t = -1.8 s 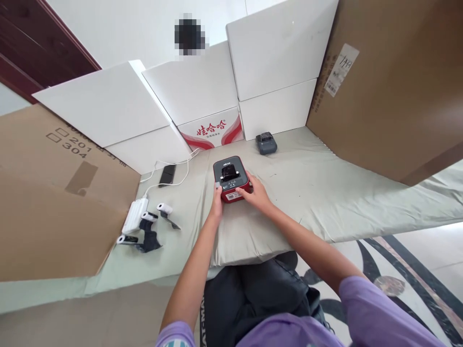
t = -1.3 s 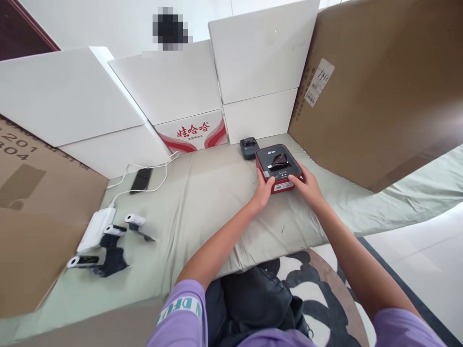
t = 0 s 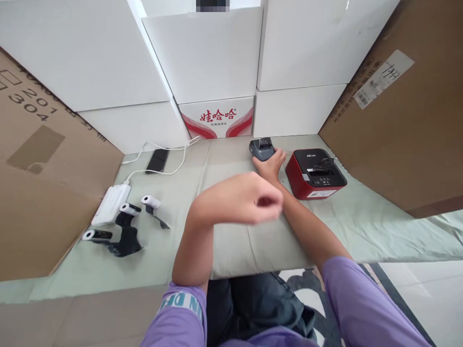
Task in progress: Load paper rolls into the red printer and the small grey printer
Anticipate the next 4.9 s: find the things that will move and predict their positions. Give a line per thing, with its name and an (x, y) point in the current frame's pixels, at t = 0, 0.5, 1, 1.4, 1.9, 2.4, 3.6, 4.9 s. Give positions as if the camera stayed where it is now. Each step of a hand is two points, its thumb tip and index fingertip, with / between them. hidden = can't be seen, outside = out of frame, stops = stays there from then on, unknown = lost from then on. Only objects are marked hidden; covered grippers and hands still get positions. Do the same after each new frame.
small grey printer: (262, 148) (239, 183) (236, 186) (236, 186) (235, 187) (233, 188) (232, 190) (226, 190)
left hand: (283, 210)/(269, 218) (232, 184)/(226, 173) (232, 186)/(227, 175) (235, 197)/(226, 180) (235, 196)/(228, 180) (235, 196)/(227, 180) (228, 192)/(228, 181) (227, 193)/(228, 183)
right hand: (256, 160)/(272, 149) (231, 193)/(248, 174) (225, 201)/(244, 178) (226, 202)/(242, 177) (227, 201)/(242, 175) (228, 201)/(239, 180) (245, 181)/(245, 173) (189, 174)/(190, 166)

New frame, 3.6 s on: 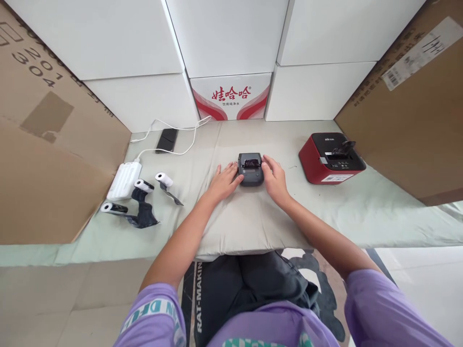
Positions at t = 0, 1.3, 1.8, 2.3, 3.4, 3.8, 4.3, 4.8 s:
thin black paper roll: hidden (211, 146) (194, 162) (182, 174) stops
white paper roll with dark tail: (164, 180) (164, 180) (164, 180) (220, 163) (251, 157) (251, 161) hidden hidden
right hand: (261, 163)/(259, 156) (208, 151)/(208, 144) (170, 179)/(163, 171) (210, 158)/(207, 147) (251, 158)/(247, 155) (259, 147)/(258, 138) (256, 162)/(252, 149) (250, 174)/(256, 159)

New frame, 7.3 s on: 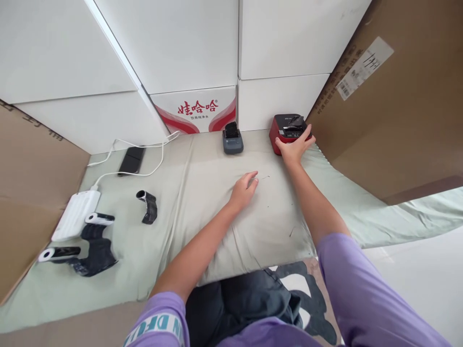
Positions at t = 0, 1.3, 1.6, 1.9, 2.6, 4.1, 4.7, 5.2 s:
small grey printer: (232, 141) (224, 197) (226, 197) (226, 197) (225, 198) (226, 197) (222, 198) (220, 195)
left hand: (256, 180)/(260, 174) (208, 181)/(218, 180) (208, 197)/(214, 188) (206, 206)/(214, 191) (206, 204)/(216, 192) (201, 202)/(215, 199) (198, 198)/(209, 195) (199, 198)/(210, 194)
right hand: (279, 140)/(310, 125) (215, 216)/(233, 188) (230, 190)/(238, 175) (236, 181)/(235, 172) (238, 181)/(238, 173) (238, 178)/(236, 180) (246, 181)/(241, 182) (236, 177)/(233, 175)

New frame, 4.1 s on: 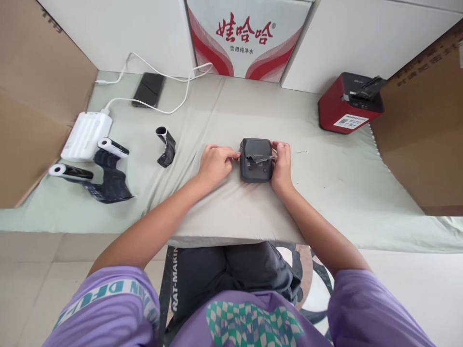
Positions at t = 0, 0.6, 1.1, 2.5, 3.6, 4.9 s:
white paper roll with dark tail: hidden hidden (253, 149) (101, 108) (133, 146) (133, 146)
white paper roll with dark tail: (71, 173) (71, 173) (71, 173) (71, 173) (200, 100) (256, 146)
left hand: (226, 159)/(241, 159) (222, 154)/(235, 153) (223, 154)/(237, 152) (225, 150)/(233, 151) (225, 151)/(236, 150) (222, 153)/(235, 154)
right hand: (280, 140)/(271, 145) (293, 146)/(280, 147) (281, 138)/(272, 136) (90, 113)/(93, 106) (185, 131)/(185, 86) (259, 154)/(250, 152)

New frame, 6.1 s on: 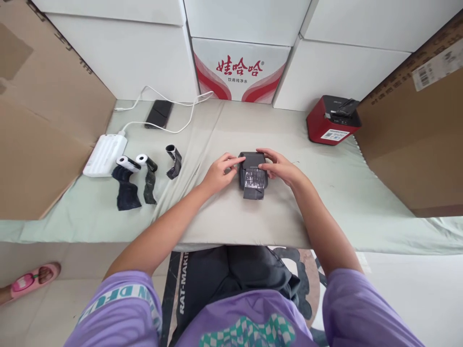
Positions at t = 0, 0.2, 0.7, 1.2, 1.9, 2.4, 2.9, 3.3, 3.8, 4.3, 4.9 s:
red printer with dark lid: (333, 120) (333, 120) (333, 120) (333, 120) (333, 120) (333, 120) (324, 117) (278, 115) (247, 161) stops
small grey printer: (253, 172) (252, 172) (251, 170) (330, 164) (329, 167) stops
left hand: (234, 167)/(246, 159) (233, 167)/(246, 160) (230, 168)/(242, 157) (231, 168)/(242, 158) (232, 168)/(241, 159) (285, 145)/(286, 139) unknown
right hand: (259, 166)/(254, 150) (259, 166)/(256, 151) (238, 185)/(263, 161) (318, 174)/(340, 162) (317, 181)/(342, 168) (350, 141)/(353, 134) (329, 129)/(331, 121) (289, 139)/(294, 118) (260, 184)/(263, 163) (273, 152)/(264, 144) (274, 154)/(265, 147)

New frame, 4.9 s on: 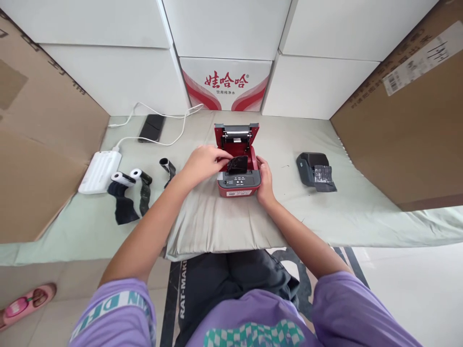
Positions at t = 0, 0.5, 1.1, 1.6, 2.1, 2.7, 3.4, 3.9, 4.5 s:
thin black paper roll: (167, 166) (167, 166) (167, 166) (167, 166) (225, 153) (236, 161) hidden hidden hidden
small paper roll with black tail: (237, 164) (215, 163) (190, 161) stops

